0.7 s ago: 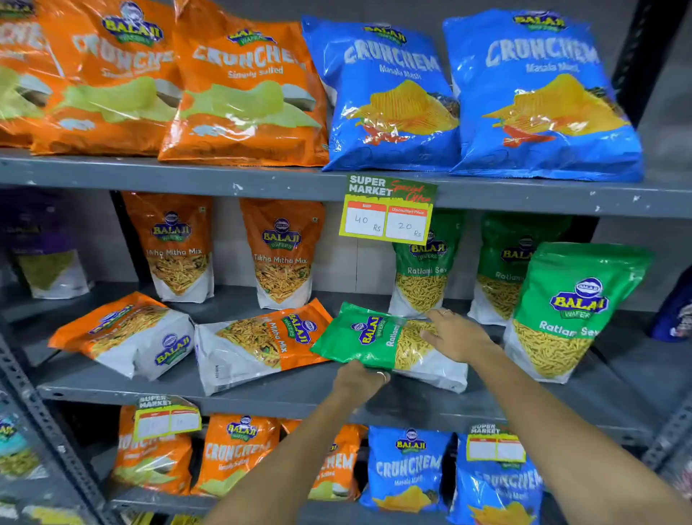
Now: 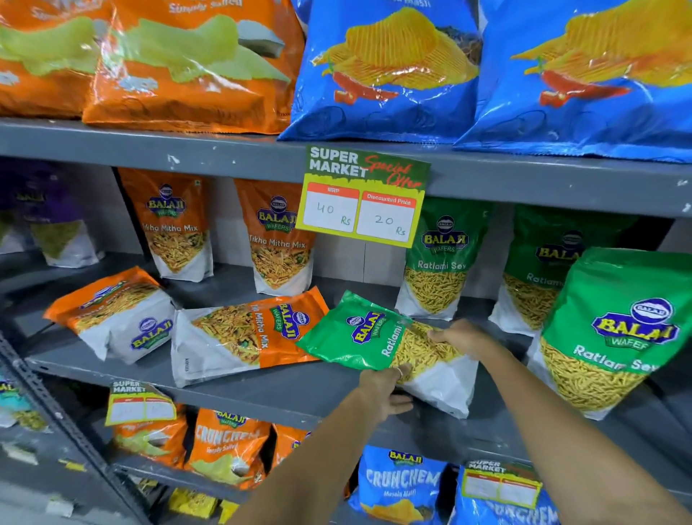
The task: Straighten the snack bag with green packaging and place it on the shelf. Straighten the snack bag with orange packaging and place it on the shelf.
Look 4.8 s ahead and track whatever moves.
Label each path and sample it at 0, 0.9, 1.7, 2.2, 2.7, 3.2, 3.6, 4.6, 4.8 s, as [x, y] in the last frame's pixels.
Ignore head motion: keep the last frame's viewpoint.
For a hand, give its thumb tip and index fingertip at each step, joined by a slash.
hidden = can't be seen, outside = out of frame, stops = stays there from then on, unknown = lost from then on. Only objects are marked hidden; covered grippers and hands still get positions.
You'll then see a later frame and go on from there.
green Ratlami Sev snack bag: [389, 351] [421, 309] [440, 314] stops
orange Tikha Mitha Mix snack bag: [249, 337] [249, 337] [249, 337] [254, 335] [255, 346] [265, 336] [269, 302] [267, 284] [267, 284]
left hand: [414, 370]/[402, 374] [390, 343]/[392, 324] [327, 311]/[338, 297] unknown
right hand: [425, 335]/[443, 341] [447, 359]/[451, 357] [408, 372]/[412, 365] [298, 354]/[306, 358] [249, 349]/[268, 359] [281, 348]/[293, 340] [280, 323]/[298, 311] [232, 313]/[233, 303] [195, 309]/[189, 298]

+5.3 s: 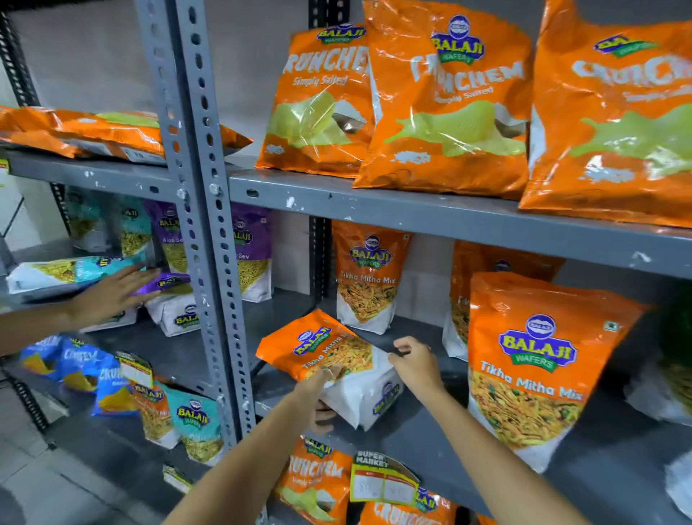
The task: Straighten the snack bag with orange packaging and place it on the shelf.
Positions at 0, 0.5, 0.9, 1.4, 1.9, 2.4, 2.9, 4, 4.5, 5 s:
orange Tikha Mitha Mix snack bag: [537, 368] [537, 368] [537, 368] [537, 368] [537, 368] [537, 368] [537, 368] [495, 350] stops
orange Tikha Mitha Mix snack bag: [333, 364] [334, 367] [344, 374] [368, 333] [377, 332] [353, 314] [340, 310] stops
left hand: [343, 371]/[330, 395] [349, 377]/[330, 390] [347, 398]/[333, 395] [358, 382]/[340, 356] [345, 395]/[340, 367] [324, 373]/[318, 354] [352, 373]/[345, 379] [465, 410]/[450, 386] [468, 411]/[450, 384] [513, 445]/[519, 435]
right hand: [389, 356]/[393, 347] [374, 367]/[385, 372] [378, 405]/[395, 410] [389, 402]/[398, 383] [381, 414]/[391, 378] [358, 391]/[370, 362] [434, 395]/[436, 384] [498, 428]/[517, 407] [500, 427]/[521, 403] outside

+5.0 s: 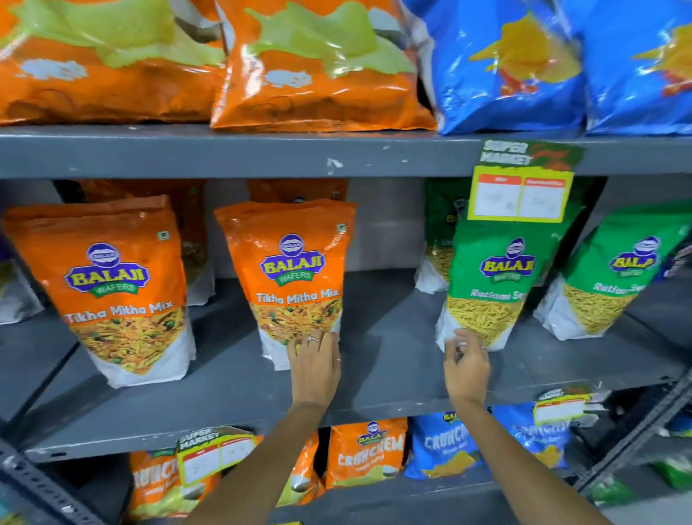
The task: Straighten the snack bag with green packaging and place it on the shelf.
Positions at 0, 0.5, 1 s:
left hand: [332, 359]/[334, 349] [462, 347]/[436, 318] [476, 339]/[452, 317]
right hand: [452, 343]/[456, 338] [491, 339]/[509, 323] [505, 334]/[516, 316]

